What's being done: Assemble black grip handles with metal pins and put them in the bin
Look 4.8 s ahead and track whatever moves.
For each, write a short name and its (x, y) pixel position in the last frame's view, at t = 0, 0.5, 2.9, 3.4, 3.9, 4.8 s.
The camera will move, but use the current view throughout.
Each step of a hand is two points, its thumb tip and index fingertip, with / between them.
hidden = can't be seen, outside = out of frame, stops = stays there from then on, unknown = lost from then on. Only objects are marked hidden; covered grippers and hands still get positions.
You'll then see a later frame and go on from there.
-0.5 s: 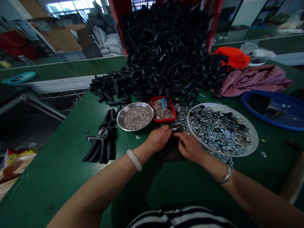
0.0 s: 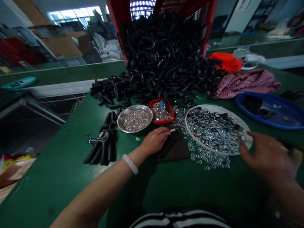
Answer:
wooden-handled hammer: (295, 158) (301, 175) (194, 144) (237, 148) (296, 154) (296, 154)
black hand grip with spring: (167, 141) (170, 138) (164, 137) (97, 142) (103, 139) (103, 139)
left hand: (167, 137)/(170, 132) (170, 150)/(172, 135) (165, 148)/(163, 131) (106, 145)/(95, 139) (164, 135)/(163, 130) (191, 125)/(189, 117)
right hand: (237, 145)/(242, 133) (286, 181)/(275, 171) (220, 167)/(209, 149) unknown

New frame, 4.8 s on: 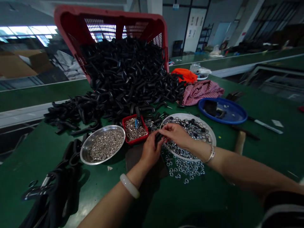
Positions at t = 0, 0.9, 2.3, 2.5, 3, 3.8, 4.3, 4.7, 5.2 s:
curved black grip handle: (157, 139) (150, 150) (174, 144) (172, 144) (171, 145) (168, 146) (167, 163) (159, 168) (154, 163)
small metal spring: hidden hidden (185, 136) (184, 140) (183, 137) (179, 143) (171, 139) (167, 145) (162, 150)
left hand: (162, 139)/(160, 131) (157, 151)/(156, 152) (181, 140)/(182, 142) (179, 140)/(180, 142) (179, 142)/(177, 143) (176, 141)/(173, 145) (173, 151)/(175, 150) (168, 163)/(171, 162) (159, 154)/(162, 152)
right hand: (159, 130)/(162, 133) (199, 128)/(201, 127) (186, 136)/(186, 136) (186, 138)/(185, 137) (185, 137)/(184, 137) (181, 138)/(181, 140) (172, 140)/(170, 135) (167, 143)/(167, 142) (168, 158)/(163, 152)

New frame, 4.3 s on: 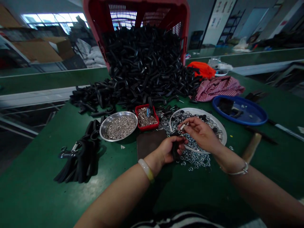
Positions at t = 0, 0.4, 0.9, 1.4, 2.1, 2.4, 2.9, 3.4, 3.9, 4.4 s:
curved black grip handle: (175, 149) (168, 151) (164, 147) (162, 147) (156, 144) (153, 145) (152, 144) (150, 144) (148, 144) (149, 147)
small metal spring: (183, 127) (178, 133) (172, 138) (168, 136) (151, 131) (150, 131) (150, 130) (145, 131) (139, 132) (144, 137)
metal adjusting bolt with black knob: hidden hidden hidden hidden hidden hidden (166, 124) (147, 143) (152, 139) (155, 139)
left hand: (182, 139)/(185, 139) (177, 148)/(180, 147) (169, 140)/(172, 139) (162, 131)/(168, 141) (157, 129)/(161, 135) (154, 130)/(159, 135) (152, 129)/(157, 135) unknown
right hand: (184, 127)/(182, 124) (178, 130)/(177, 131) (176, 145)/(173, 139) (168, 140)/(168, 134) (178, 111)/(181, 112) (180, 110)/(183, 109) (171, 124)/(171, 119) (155, 153)/(146, 146) (154, 144)/(152, 138) (155, 138)/(158, 144)

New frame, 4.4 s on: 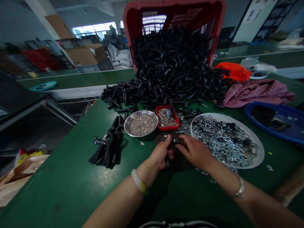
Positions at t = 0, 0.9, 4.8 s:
wooden-handled hammer: (290, 189) (290, 189) (232, 151)
small metal spring: (165, 137) (167, 140) (181, 146)
metal adjusting bolt with black knob: (176, 141) (176, 145) (173, 147)
left hand: (172, 134)/(173, 143) (174, 138)/(175, 148) (172, 158)/(170, 138)
right hand: (178, 141)/(178, 146) (177, 142)/(178, 150) (231, 172)/(230, 150)

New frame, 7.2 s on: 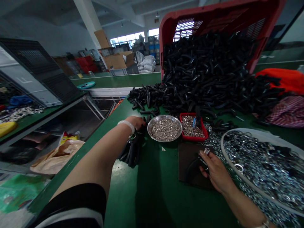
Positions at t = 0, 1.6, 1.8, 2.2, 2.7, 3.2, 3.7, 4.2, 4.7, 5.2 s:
curved black grip handle: (193, 166) (211, 155) (209, 154) (205, 151) (205, 151) (199, 157) (197, 163) (195, 159) stops
curved black grip handle: (146, 120) (198, 136) (200, 137) (202, 139) (202, 138) (199, 145) (199, 148) (195, 148) stops
small metal spring: (206, 152) (216, 144) (213, 144) (208, 145) (211, 145) (206, 152) (210, 158) stops
metal adjusting bolt with black knob: hidden hidden hidden hidden hidden (201, 159) (204, 167) stops
left hand: (141, 130)/(146, 126) (208, 137)/(206, 143) unknown
right hand: (199, 152)/(199, 156) (213, 147)/(210, 146) (210, 145)/(208, 145) (205, 147)/(206, 148) (211, 136)/(208, 142) (208, 135)/(209, 142) (199, 131)/(198, 131) (199, 129)/(198, 129) (218, 142)/(213, 140) (217, 154)/(216, 155)

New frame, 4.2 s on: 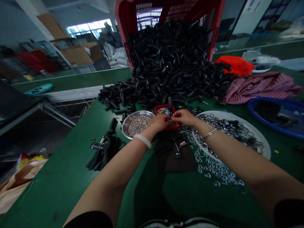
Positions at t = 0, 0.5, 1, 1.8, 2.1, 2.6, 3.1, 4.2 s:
wooden-handled hammer: outside outside outside outside outside outside outside (279, 174)
curved black grip handle: (169, 148) (169, 148) (169, 148) (169, 148) (172, 151) (173, 150) (175, 152) (174, 154)
curved black grip handle: (170, 137) (170, 137) (170, 137) (176, 139) stops
left hand: (171, 121)/(170, 119) (171, 126)/(170, 125) (169, 118)/(169, 118) (177, 138)/(174, 138) (178, 141)/(174, 140) (180, 160)/(177, 133) (180, 161)/(176, 135) (178, 161)/(174, 143)
right hand: (172, 119)/(171, 119) (186, 128)/(182, 127) (187, 139)/(186, 140) (189, 144)/(185, 138) (190, 145)/(185, 138) (207, 146)/(204, 134) (303, 184)/outside (273, 194)/(279, 170)

